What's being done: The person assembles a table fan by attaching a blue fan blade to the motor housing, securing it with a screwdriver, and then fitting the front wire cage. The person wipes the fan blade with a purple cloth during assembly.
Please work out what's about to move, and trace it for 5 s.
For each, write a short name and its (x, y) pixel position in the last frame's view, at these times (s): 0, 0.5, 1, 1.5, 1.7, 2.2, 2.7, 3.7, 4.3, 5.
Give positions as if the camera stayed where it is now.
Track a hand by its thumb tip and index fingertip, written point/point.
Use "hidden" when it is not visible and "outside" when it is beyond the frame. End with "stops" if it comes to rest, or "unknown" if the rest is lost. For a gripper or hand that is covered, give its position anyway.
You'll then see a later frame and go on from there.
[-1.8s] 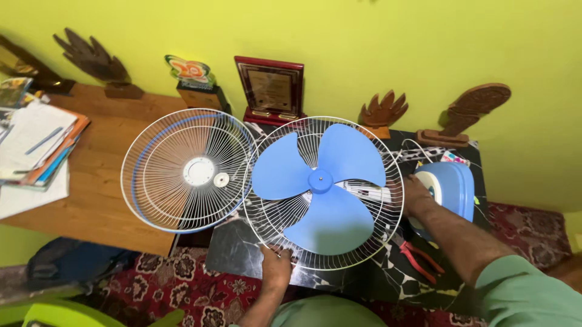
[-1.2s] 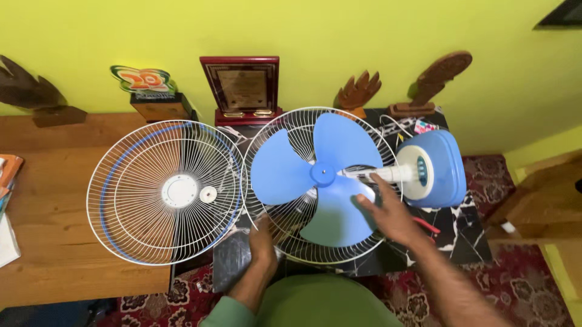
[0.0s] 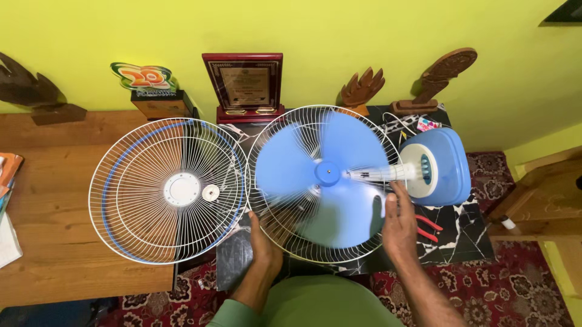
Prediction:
left hand: (248, 213)/(265, 214) (250, 213)/(268, 211) (266, 211)/(248, 207) (278, 201)/(245, 191) (271, 200)/(246, 186) (309, 200)/(314, 191) (317, 191)/(318, 190) (295, 179)/(315, 181) (232, 194)/(221, 188) (260, 205)/(235, 194)
right hand: (392, 194)/(393, 181) (360, 203)/(373, 188) (360, 202)/(378, 182) (347, 187)/(354, 176) (344, 187)/(351, 186) (344, 184)/(351, 181) (345, 183)/(350, 180) (341, 187)/(349, 194) (388, 171)/(408, 162) (349, 185)/(368, 160)

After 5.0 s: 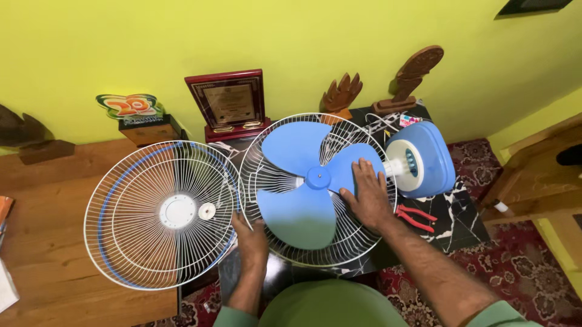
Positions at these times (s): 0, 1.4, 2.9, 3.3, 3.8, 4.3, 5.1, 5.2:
blue three-blade fan propeller: (318, 178) (331, 182) (327, 180) (325, 182) (327, 179) (326, 179) stops
purple cloth: hidden hidden (423, 223) (403, 190) (406, 213) (414, 199) (323, 153) (322, 161)
left hand: (259, 218)/(233, 209) (272, 306)/(257, 294) (355, 217)/(323, 197) (340, 205)/(325, 175) (337, 194)/(322, 165) (337, 189)/(319, 159) (335, 192)/(313, 155) (336, 193)/(310, 157)
right hand: (343, 188)/(359, 162) (399, 219)/(404, 235) (427, 215)/(421, 212) (399, 186)/(396, 182) (408, 206)/(404, 204) (424, 200)/(421, 195) (322, 150)/(323, 152) (321, 162)/(319, 158)

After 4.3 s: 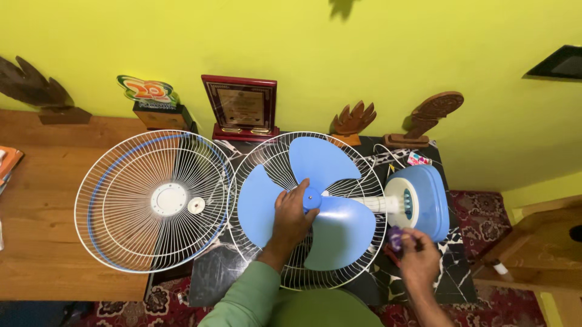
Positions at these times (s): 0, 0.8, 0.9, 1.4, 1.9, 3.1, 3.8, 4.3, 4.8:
purple cloth: (396, 239) (313, 174) (310, 181) (301, 177) (316, 220) (339, 204) (340, 189) (341, 202) (286, 232)
left hand: (318, 212)/(306, 179) (316, 215)/(302, 174) (317, 216)/(298, 175) (316, 212)/(300, 177) (311, 219)/(302, 181) (317, 214)/(310, 184) (316, 217)/(308, 186) (267, 232)/(233, 217) (269, 224)/(265, 228)
right hand: (405, 242)/(404, 236) (313, 170)/(313, 172) (308, 182)/(308, 177) (303, 179)/(299, 175) (319, 226)/(316, 217) (343, 212)/(338, 204) (343, 209)/(345, 191) (342, 209)/(342, 203) (294, 233)/(293, 234)

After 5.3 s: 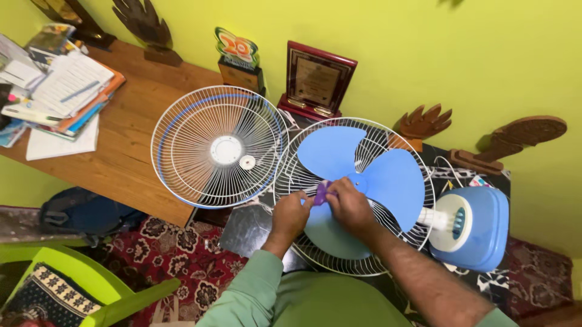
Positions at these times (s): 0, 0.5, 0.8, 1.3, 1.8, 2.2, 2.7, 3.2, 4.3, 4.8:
purple cloth: (322, 193) (310, 232) (317, 242) (324, 260) (330, 277) (369, 198) (359, 156) (367, 164) (395, 130) (397, 150)
round white blade cap nut: (247, 163) (247, 163) (247, 163) (247, 163) (247, 163) (247, 163) (247, 163) (247, 163) (377, 148) (384, 146)
left hand: (315, 198)/(308, 201) (338, 116)/(331, 122) (341, 98)/(336, 109) (284, 68)/(313, 77) (369, 163)/(366, 150) (357, 208)/(348, 165) (355, 203)/(351, 169) (272, 157)/(269, 148) (376, 152)/(389, 149) (385, 149)/(387, 139)
right hand: (328, 198)/(331, 194) (286, 234)/(309, 247) (298, 240)/(318, 247) (336, 303)/(348, 303) (339, 245)/(334, 245) (372, 223)/(373, 202) (353, 165)/(358, 155) (363, 164)/(365, 163) (394, 121)/(403, 124) (407, 133)/(394, 136)

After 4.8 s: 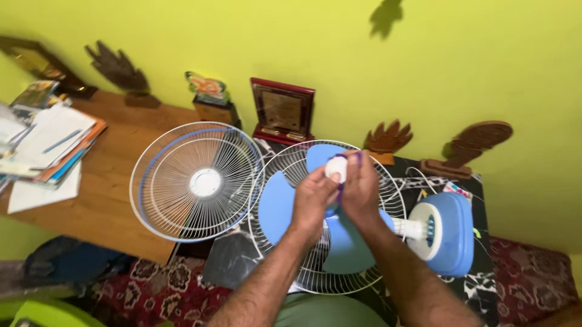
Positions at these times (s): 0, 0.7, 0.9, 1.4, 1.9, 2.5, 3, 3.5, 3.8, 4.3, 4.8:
purple cloth: (346, 173) (334, 171) (317, 172) (296, 184) (290, 198) (297, 189) (324, 186) (383, 203) (376, 221) (344, 205) (336, 212)
round white blade cap nut: (336, 170) (327, 181) (310, 169) (298, 192) (293, 197) (287, 203) (318, 206) (327, 196) stops
left hand: (335, 173)/(339, 163) (327, 189)/(333, 176) (308, 169)/(313, 153) (286, 170)/(307, 164) (276, 182)/(295, 172) (273, 185)/(288, 174) (306, 185)/(318, 174) (306, 176)/(334, 174) (304, 174)/(336, 175) (311, 176)/(339, 174) (315, 179)/(341, 172)
right hand: (350, 157)/(343, 160) (349, 143)/(337, 157) (328, 162)/(319, 153) (300, 185)/(298, 177) (288, 211)/(288, 192) (295, 182)/(302, 182) (317, 186)/(328, 179) (400, 188)/(388, 189) (389, 187)/(379, 197) (335, 203)/(338, 198) (325, 211)/(332, 197)

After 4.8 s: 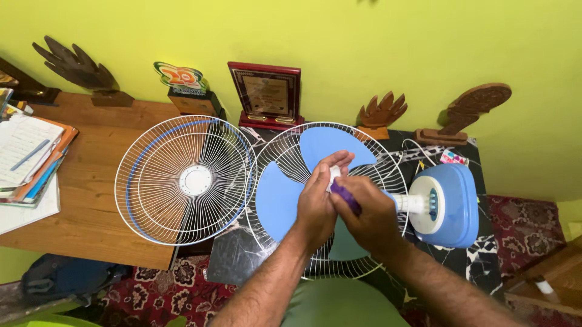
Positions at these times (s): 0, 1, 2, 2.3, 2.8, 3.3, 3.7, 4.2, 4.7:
purple cloth: (346, 197) (356, 198) (341, 187) (339, 204) (341, 202) (355, 187) (332, 204) (348, 185) (357, 191)
round white blade cap nut: (334, 177) (338, 185) (327, 182) (325, 186) (324, 200) (325, 194) (322, 206) (330, 196) (321, 195)
left hand: (319, 163)/(345, 153) (331, 168)/(350, 155) (316, 167)/(338, 157) (313, 178)/(332, 165) (320, 184)/(340, 172) (312, 178)/(333, 166) (316, 184)/(333, 171) (316, 177)/(338, 164) (300, 179)/(327, 179)
right hand: (333, 197)/(340, 182) (343, 182)/(345, 181) (332, 191)/(333, 182) (325, 190)/(326, 194) (335, 203)/(336, 196) (344, 182)/(341, 178) (333, 203)/(329, 195) (340, 184)/(339, 180) (362, 174)/(353, 176)

